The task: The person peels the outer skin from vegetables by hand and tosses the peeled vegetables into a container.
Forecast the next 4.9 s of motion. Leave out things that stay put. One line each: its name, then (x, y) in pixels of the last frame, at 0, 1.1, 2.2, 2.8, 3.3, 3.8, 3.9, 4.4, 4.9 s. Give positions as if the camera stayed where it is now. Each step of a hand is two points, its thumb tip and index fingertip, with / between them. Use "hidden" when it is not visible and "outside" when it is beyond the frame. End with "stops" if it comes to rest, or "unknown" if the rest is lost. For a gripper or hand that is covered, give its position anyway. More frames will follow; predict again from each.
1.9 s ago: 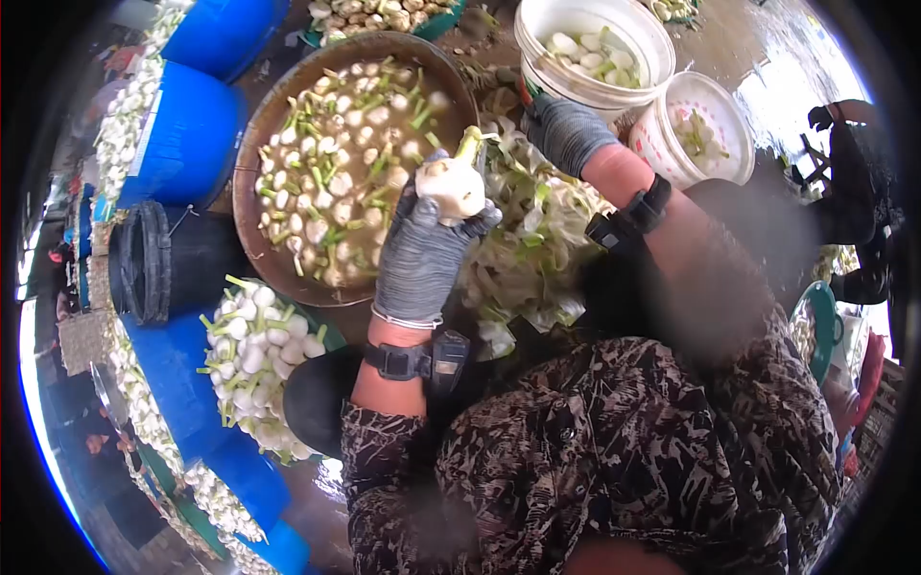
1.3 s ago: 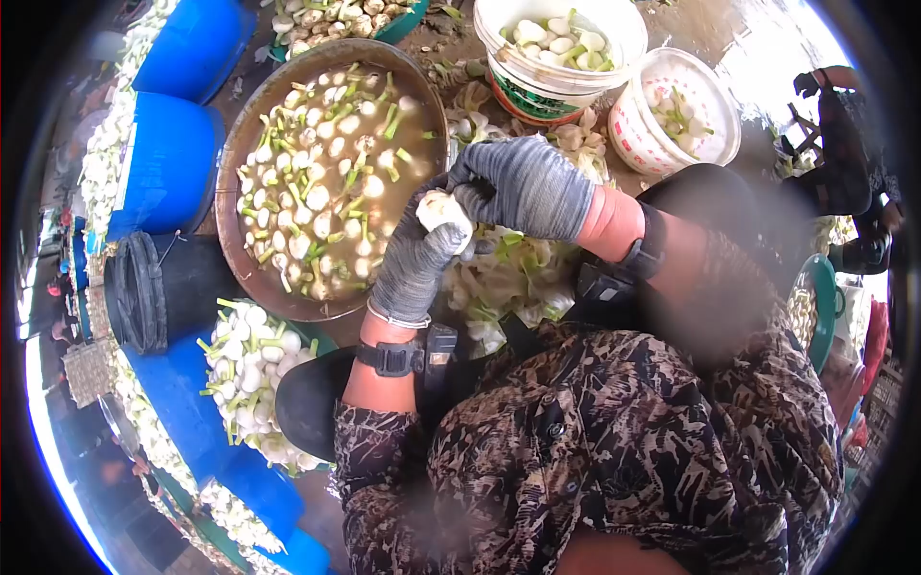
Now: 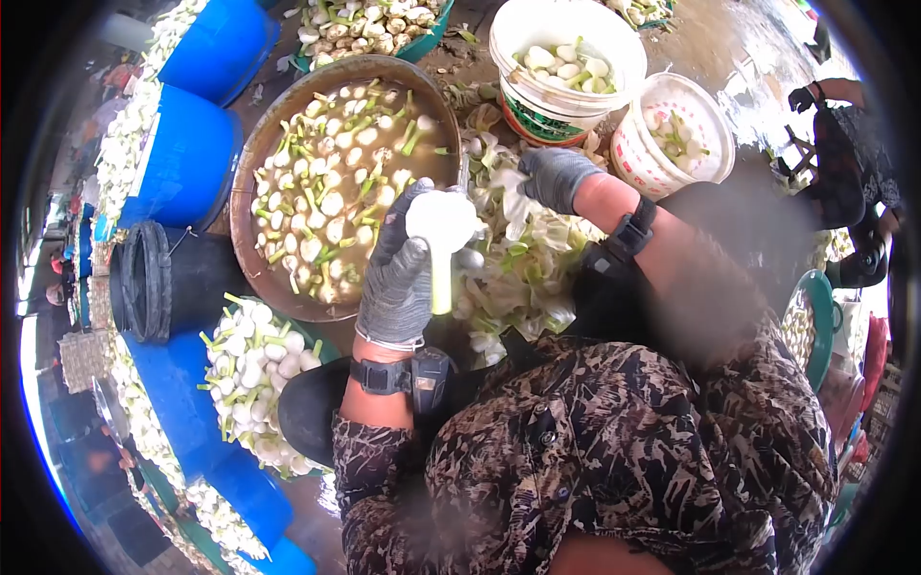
garlic bulb with green stem: (440, 223) (462, 185) (506, 143) hidden hidden hidden hidden hidden hidden
garlic bulb with green stem: hidden hidden hidden hidden (368, 183) (438, 192) (442, 189) (434, 184) (450, 185)
left hand: (417, 237)/(435, 187) (483, 201)/(460, 174) (473, 209)/(468, 213) (442, 239)/(452, 245) (360, 226)/(372, 218) (432, 198)/(430, 180) (438, 196)/(430, 179) (435, 192)/(420, 174) (439, 190)/(437, 166)
right hand: (518, 178)/(521, 158) (499, 192)/(483, 184) (529, 170)/(537, 150) (423, 122)/(426, 125) (372, 199)/(372, 170) (463, 185)/(460, 157) (473, 176)/(475, 164) (467, 156)/(475, 155) (494, 144)/(500, 144)

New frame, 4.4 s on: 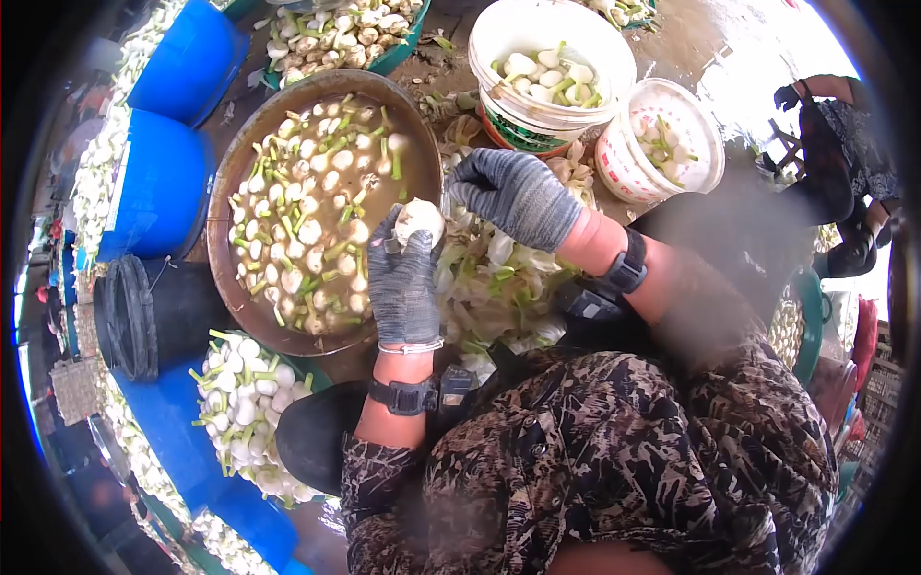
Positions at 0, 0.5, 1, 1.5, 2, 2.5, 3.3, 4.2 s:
garlic bulb with green stem: (419, 223) (436, 226) (447, 235) (460, 236) (441, 235) (497, 228) (584, 22) hidden
left hand: (420, 233)/(403, 211) (426, 236)/(421, 205) (448, 238)/(448, 205) (475, 251)/(457, 209) (407, 229)/(434, 201) (519, 236)/(519, 217) (526, 285)/(493, 242) (418, 225)/(398, 208)
right hand: (454, 194)/(461, 190) (481, 177)/(487, 174) (474, 229)/(474, 211) (477, 218)/(484, 205) (480, 218)/(481, 218) (513, 231)/(503, 204) (593, 15)/(604, 19) (411, 172)/(412, 186)

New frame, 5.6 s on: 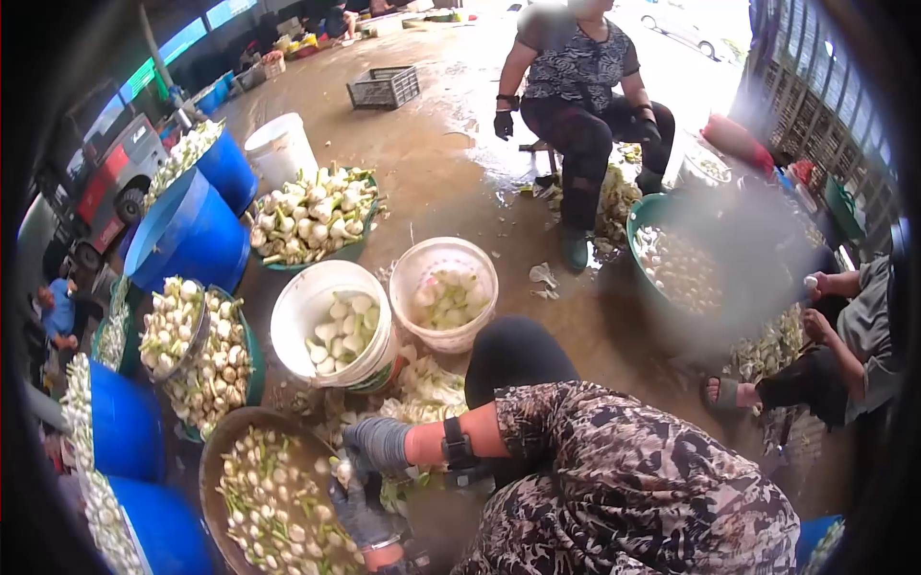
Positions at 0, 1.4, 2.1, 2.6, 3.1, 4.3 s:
garlic bulb with green stem: (343, 470) (366, 489) (356, 488) (319, 470) hidden hidden
left hand: (349, 479)/(334, 464) (378, 490)/(351, 466) (361, 495)/(339, 470) (330, 496)/(309, 488) (414, 551)/(393, 519) (332, 488)/(325, 475)
right hand: (356, 458)/(360, 447) (356, 476)/(357, 467) (360, 442)/(369, 437) (337, 479)/(361, 485) (320, 382)/(324, 391) (344, 452)/(333, 448)

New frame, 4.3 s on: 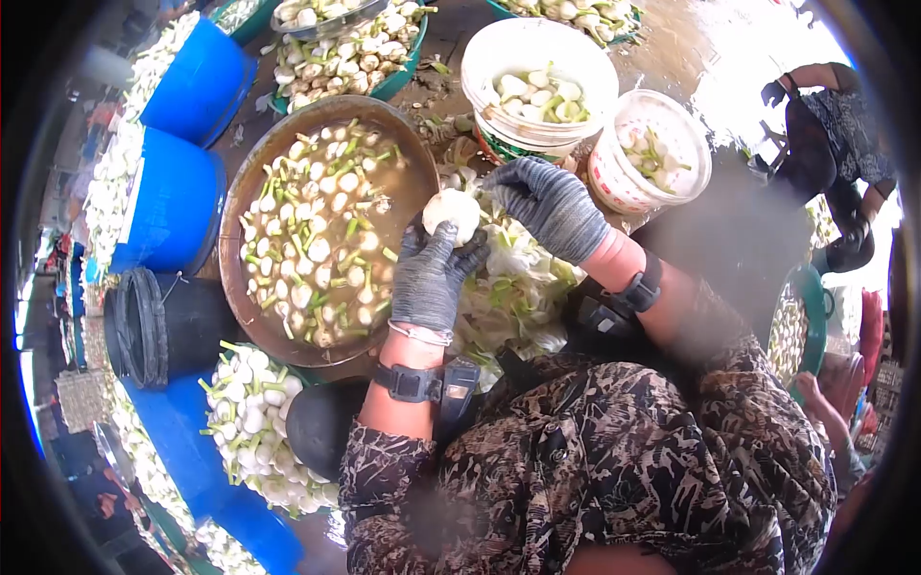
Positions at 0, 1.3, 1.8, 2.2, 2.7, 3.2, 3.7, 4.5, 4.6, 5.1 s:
garlic bulb with green stem: (450, 214) (468, 264) (474, 273) (463, 266) (477, 261) (482, 234) (480, 220) (462, 223) (469, 226) (525, 86)
left hand: (448, 223)/(444, 205) (467, 264)/(480, 243) (485, 280)/(478, 245) (475, 291)/(448, 212) (483, 284)/(466, 209) (492, 255)/(474, 211) (487, 223)/(492, 221) (474, 232)/(463, 200) (469, 232)/(469, 208) (504, 258)/(495, 234)
right hand: (504, 195)/(495, 181) (485, 237)/(490, 229) (482, 246)/(478, 237) (474, 238)/(479, 234) (480, 228)/(488, 226) (506, 206)/(514, 206) (509, 209)/(520, 209) (478, 257)/(475, 244) (485, 266)/(483, 249) (516, 136)/(515, 138)

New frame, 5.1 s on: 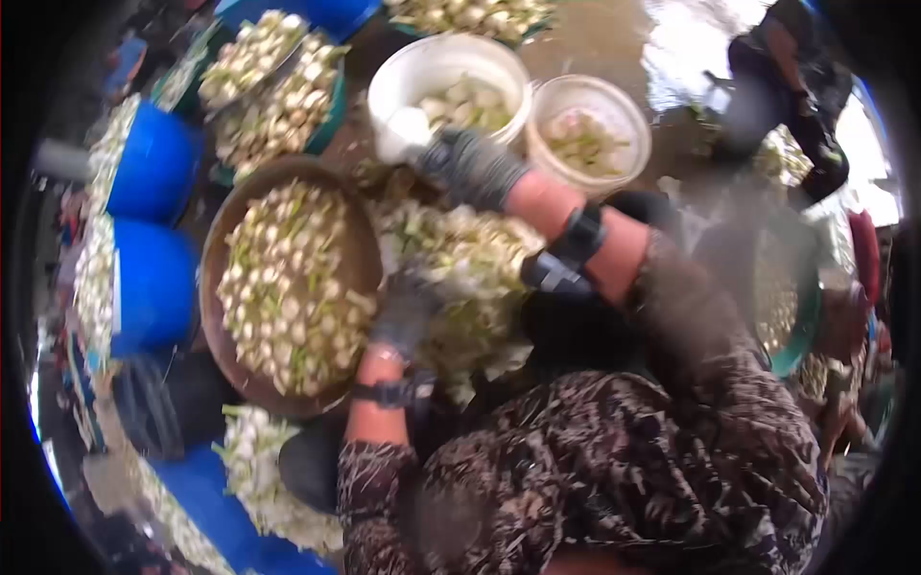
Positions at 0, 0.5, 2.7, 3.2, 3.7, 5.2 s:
left hand: (435, 293)/(426, 270) (346, 271)/(339, 266) (388, 265)/(394, 252) (361, 269)/(355, 249) (360, 271)/(354, 248) (396, 267)/(378, 246)
right hand: (406, 184)/(412, 181) (379, 272)/(383, 253) (406, 251)/(410, 237) (380, 230)/(377, 219) (404, 200)/(409, 195) (384, 228)/(390, 221)

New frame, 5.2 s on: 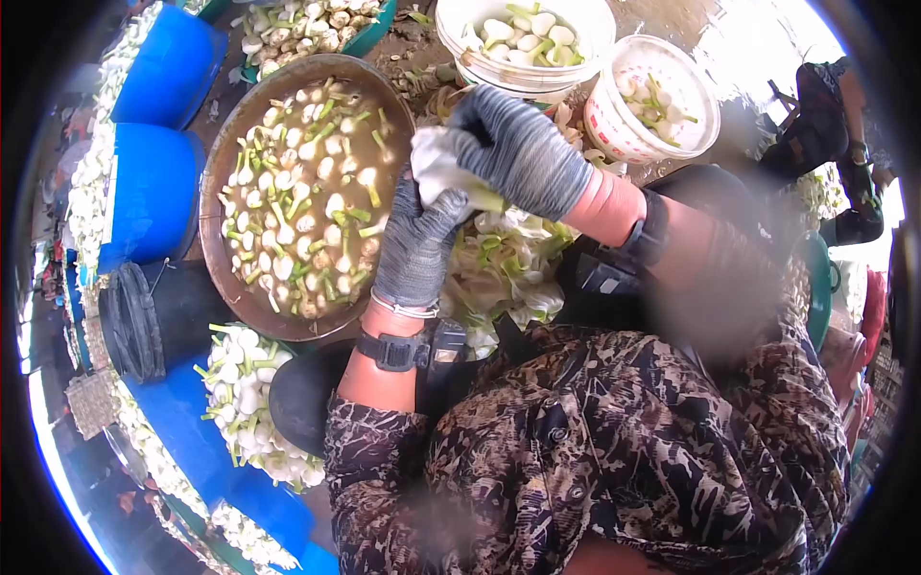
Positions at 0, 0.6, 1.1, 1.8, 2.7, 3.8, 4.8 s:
garlic bulb with green stem: (439, 161) (463, 62) hidden hidden hidden hidden hidden
garlic bulb with green stem: hidden hidden hidden (412, 182) (409, 205) (445, 217) hidden
left hand: (460, 190)/(432, 160) (406, 55)/(458, 56) (377, 141)/(382, 152) (402, 181)/(414, 163) (414, 212)/(398, 190) (471, 233)/(438, 168) (461, 83)/(463, 81)
right hand: (454, 137)/(463, 130) (515, 231)/(515, 219) (528, 263)/(526, 241) (420, 205)/(415, 156) (434, 187)/(437, 176) (454, 182)/(459, 170) (506, 244)/(499, 234)

